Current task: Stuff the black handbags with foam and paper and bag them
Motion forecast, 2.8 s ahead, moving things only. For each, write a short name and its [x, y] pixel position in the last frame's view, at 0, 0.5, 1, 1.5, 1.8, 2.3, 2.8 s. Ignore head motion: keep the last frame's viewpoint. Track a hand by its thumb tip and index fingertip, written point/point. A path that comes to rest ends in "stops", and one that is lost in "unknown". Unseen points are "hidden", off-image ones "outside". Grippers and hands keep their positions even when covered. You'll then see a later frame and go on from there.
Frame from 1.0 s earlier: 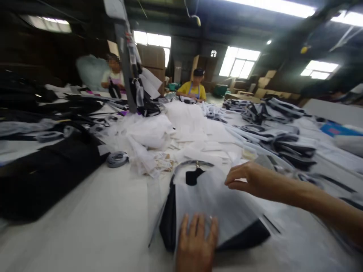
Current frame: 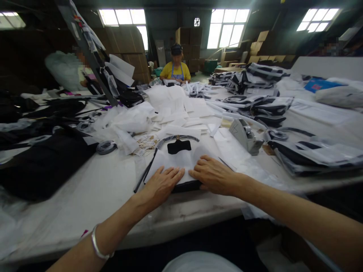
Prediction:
left hand: [170, 182]/[184, 172] [165, 183]/[178, 172] [163, 189]/[172, 174] [182, 173]/[187, 167] [181, 174]/[183, 158] [177, 175]/[177, 157] [177, 175]/[179, 161]
right hand: [198, 187]/[193, 177] [203, 180]/[183, 174] [201, 179]/[182, 171] [203, 184]/[183, 171] [187, 167]/[182, 164] [181, 175]/[178, 177] [185, 173]/[184, 174]

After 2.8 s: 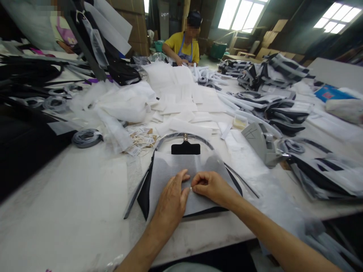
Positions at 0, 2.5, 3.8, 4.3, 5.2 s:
bunch of white wrapping sheets: [116, 108] [116, 108] [123, 90] [223, 55] [235, 112]
translucent white protective sheet: [187, 178] [196, 169] [196, 169] [196, 169] [191, 179]
right hand: [194, 189]/[194, 190] [165, 128]/[168, 130] [132, 67]/[128, 63] [238, 18]/[234, 12] [179, 136]/[184, 139]

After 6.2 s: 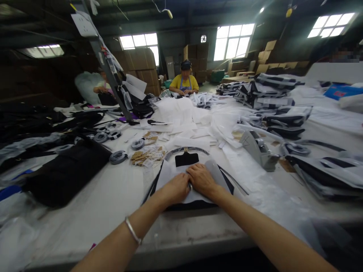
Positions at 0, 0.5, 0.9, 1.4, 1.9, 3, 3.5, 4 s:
black handbag with gold clasp: [188, 182] [186, 183] [189, 179] [187, 174] [190, 184] [187, 190] [188, 190] [191, 191]
translucent white protective sheet: [188, 184] [187, 186] [193, 186] [177, 179] [196, 187] [192, 195] stops
left hand: [187, 185]/[190, 181] [186, 175]/[186, 172] [190, 174]/[184, 173] [189, 174]/[185, 168] [183, 173]/[183, 171] [171, 174]/[178, 171] [171, 174]/[178, 172] [178, 184]/[186, 182]

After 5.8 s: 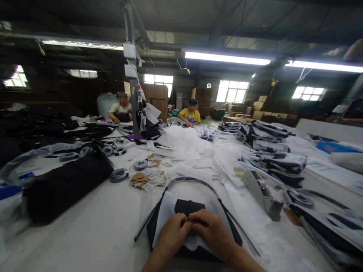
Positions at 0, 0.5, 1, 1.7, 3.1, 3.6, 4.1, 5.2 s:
translucent white protective sheet: [191, 234] [191, 232] [191, 233] [191, 230] [187, 229] [187, 223] [189, 214] [189, 231]
left hand: [190, 220]/[190, 227] [191, 220]/[190, 225] [190, 219]/[189, 222] [191, 222]/[192, 219] [186, 210]/[187, 219] [187, 214]/[184, 224] [186, 210]/[188, 214] [188, 220]/[188, 224]
right hand: [193, 223]/[188, 221] [194, 221]/[189, 220] [192, 216]/[193, 223] [193, 211]/[193, 217] [190, 214]/[190, 217] unknown

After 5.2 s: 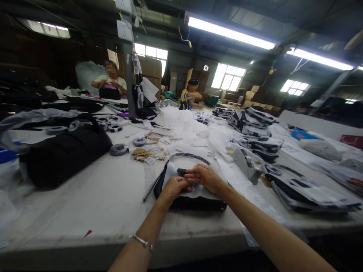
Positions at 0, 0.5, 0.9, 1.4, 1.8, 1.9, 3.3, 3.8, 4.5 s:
left hand: [190, 183]/[189, 187] [190, 181]/[188, 184] [187, 183]/[187, 187] [190, 183]/[189, 187] [191, 185]/[190, 189] [191, 189]/[190, 188] [197, 210]/[199, 196] [173, 198]/[187, 184] [182, 198]/[196, 191]
right hand: [193, 170]/[195, 171] [193, 166]/[196, 166] [216, 149]/[215, 149] [207, 203]/[200, 202] [193, 183]/[192, 185] [194, 183]/[192, 186] [194, 187]/[194, 188] [211, 195]/[201, 186] [201, 204]/[195, 186]

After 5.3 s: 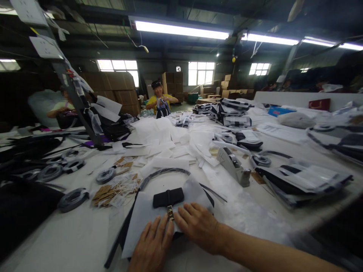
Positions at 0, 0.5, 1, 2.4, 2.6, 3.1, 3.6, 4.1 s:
black handbag with gold clasp: [169, 212] [171, 213] [172, 214] [171, 215] [172, 217] [173, 217] [175, 214] [172, 197]
translucent white protective sheet: [169, 216] [172, 217] [174, 217] [171, 220] [172, 221] [173, 221] [173, 220] [162, 194]
white foam strip: [169, 163] [169, 163] [166, 162] [173, 214] [175, 215] [175, 216] [171, 216] hidden
right hand: [181, 222]/[173, 215] [180, 200]/[176, 195] [175, 162]/[175, 158] [185, 226]/[170, 216] [178, 256]/[169, 221] [178, 233]/[170, 219] [179, 231]/[172, 219] [218, 190]/[212, 183]

